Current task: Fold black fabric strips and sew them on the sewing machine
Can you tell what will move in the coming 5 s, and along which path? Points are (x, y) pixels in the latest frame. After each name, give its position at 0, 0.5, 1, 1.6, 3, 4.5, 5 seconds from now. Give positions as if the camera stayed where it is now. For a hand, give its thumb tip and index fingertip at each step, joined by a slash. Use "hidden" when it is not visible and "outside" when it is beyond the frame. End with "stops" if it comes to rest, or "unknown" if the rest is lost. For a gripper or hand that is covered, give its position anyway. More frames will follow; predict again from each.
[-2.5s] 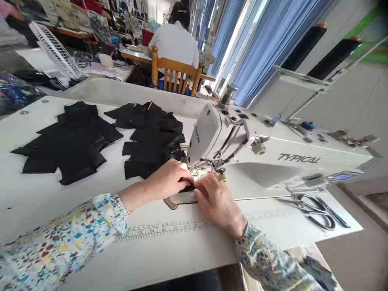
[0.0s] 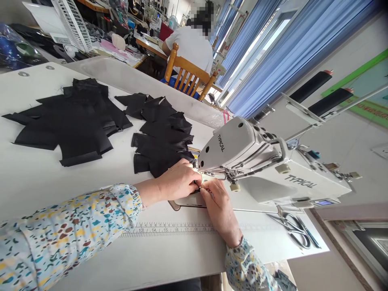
black fabric strip: (197, 187) (197, 189) (194, 188) (192, 187) (192, 182) stops
left hand: (196, 185)/(197, 190) (196, 184)/(196, 192) (188, 192)/(191, 201) (184, 191)/(189, 201) (189, 186)/(201, 189) (192, 188)/(201, 190) (189, 186)/(199, 190)
right hand: (204, 188)/(202, 195) (202, 190)/(202, 193) (203, 191)/(200, 196) (201, 191)/(199, 198) (208, 203)/(197, 193) (207, 205)/(196, 192) (206, 205)/(195, 191)

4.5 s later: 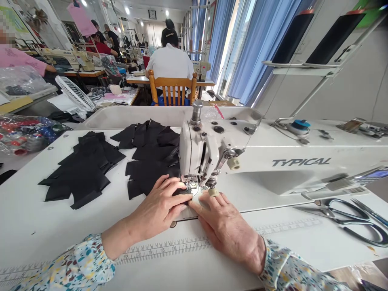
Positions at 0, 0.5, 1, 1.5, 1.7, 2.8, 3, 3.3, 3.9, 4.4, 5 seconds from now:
left hand: (182, 201)/(194, 200) (177, 200)/(190, 201) (171, 198)/(191, 203) (173, 198)/(190, 202) (172, 202)/(186, 204) (172, 200)/(188, 204) (170, 198)/(185, 204) (176, 197)/(188, 202) (175, 197)/(193, 202) (177, 204)/(193, 201) (176, 198)/(193, 195)

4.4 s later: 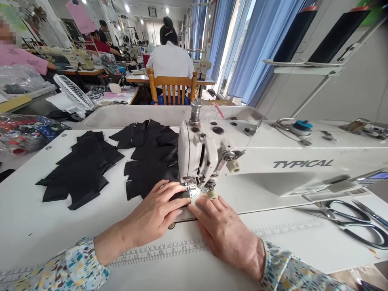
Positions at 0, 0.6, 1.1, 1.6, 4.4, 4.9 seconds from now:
black fabric strip: (181, 195) (180, 192) (180, 188) (179, 185) (155, 182) (155, 182)
left hand: (176, 205)/(192, 202) (175, 199)/(193, 196) (174, 198)/(189, 197) (178, 195)/(186, 195) unknown
right hand: (201, 220)/(188, 208) (200, 214)/(188, 205) (198, 209)/(187, 198) (198, 203)/(188, 194) unknown

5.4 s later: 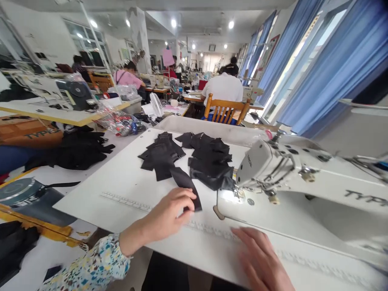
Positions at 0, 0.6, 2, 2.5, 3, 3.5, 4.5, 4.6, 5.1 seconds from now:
black fabric strip: (186, 188) (207, 216) (220, 202) stops
left hand: (189, 206)/(190, 212) (205, 205)/(212, 200) (225, 222)/(233, 220) (226, 221)/(232, 218) (223, 219)/(229, 223) (223, 220)/(228, 223) (226, 221)/(228, 224) (227, 221)/(228, 224) (226, 221)/(229, 216)
right hand: (242, 252)/(231, 229) (223, 257)/(210, 240) (236, 225)/(233, 223) (237, 226)/(231, 223) (239, 226)/(232, 224) (238, 227)/(232, 224) (238, 225)/(235, 229) (237, 225)/(236, 230) (240, 226)/(237, 221)

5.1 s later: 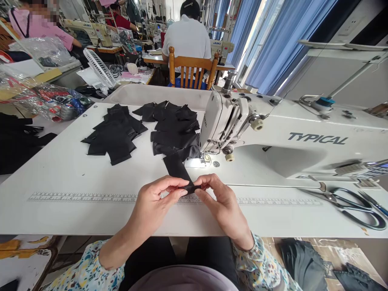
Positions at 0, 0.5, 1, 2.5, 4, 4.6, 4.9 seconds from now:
black fabric strip: (179, 174) (181, 174) (180, 174) (180, 181) (130, 122) (163, 177) (171, 185)
left hand: (185, 189)/(188, 184) (186, 190)/(189, 185) (184, 189)/(190, 186) (186, 188)/(182, 192) (114, 84)/(122, 106) (172, 207)/(172, 214) (176, 210)/(177, 219)
right hand: (199, 190)/(196, 186) (200, 189)/(195, 187) (200, 190)/(195, 190) (196, 187)/(196, 194) (142, 101)/(145, 109) (188, 201)/(186, 207) (194, 205)/(193, 214)

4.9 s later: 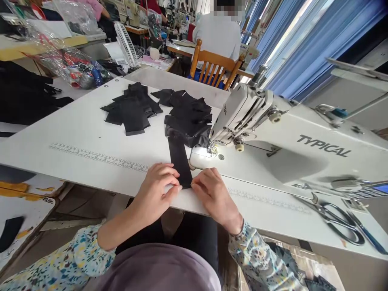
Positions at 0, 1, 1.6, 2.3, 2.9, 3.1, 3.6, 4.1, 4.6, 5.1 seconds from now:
black fabric strip: (179, 162) (178, 160) (178, 161) (176, 163) (177, 178) (179, 180) (170, 158) stops
left hand: (180, 184)/(180, 192) (177, 183)/(176, 190) (177, 183)/(186, 191) (178, 185)/(181, 193) (193, 191)/(190, 183) (184, 193)/(183, 190) (183, 190)/(188, 194) (183, 187)/(186, 193) (183, 186)/(184, 192) (183, 184)/(181, 192)
right hand: (197, 184)/(195, 192) (197, 183)/(197, 187) (197, 184)/(196, 185) (195, 184)/(194, 185) (188, 183)/(192, 182) (189, 185)/(192, 186) (196, 182)/(195, 185) (199, 184)/(191, 183) (196, 179)/(193, 184) (196, 179)/(193, 183)

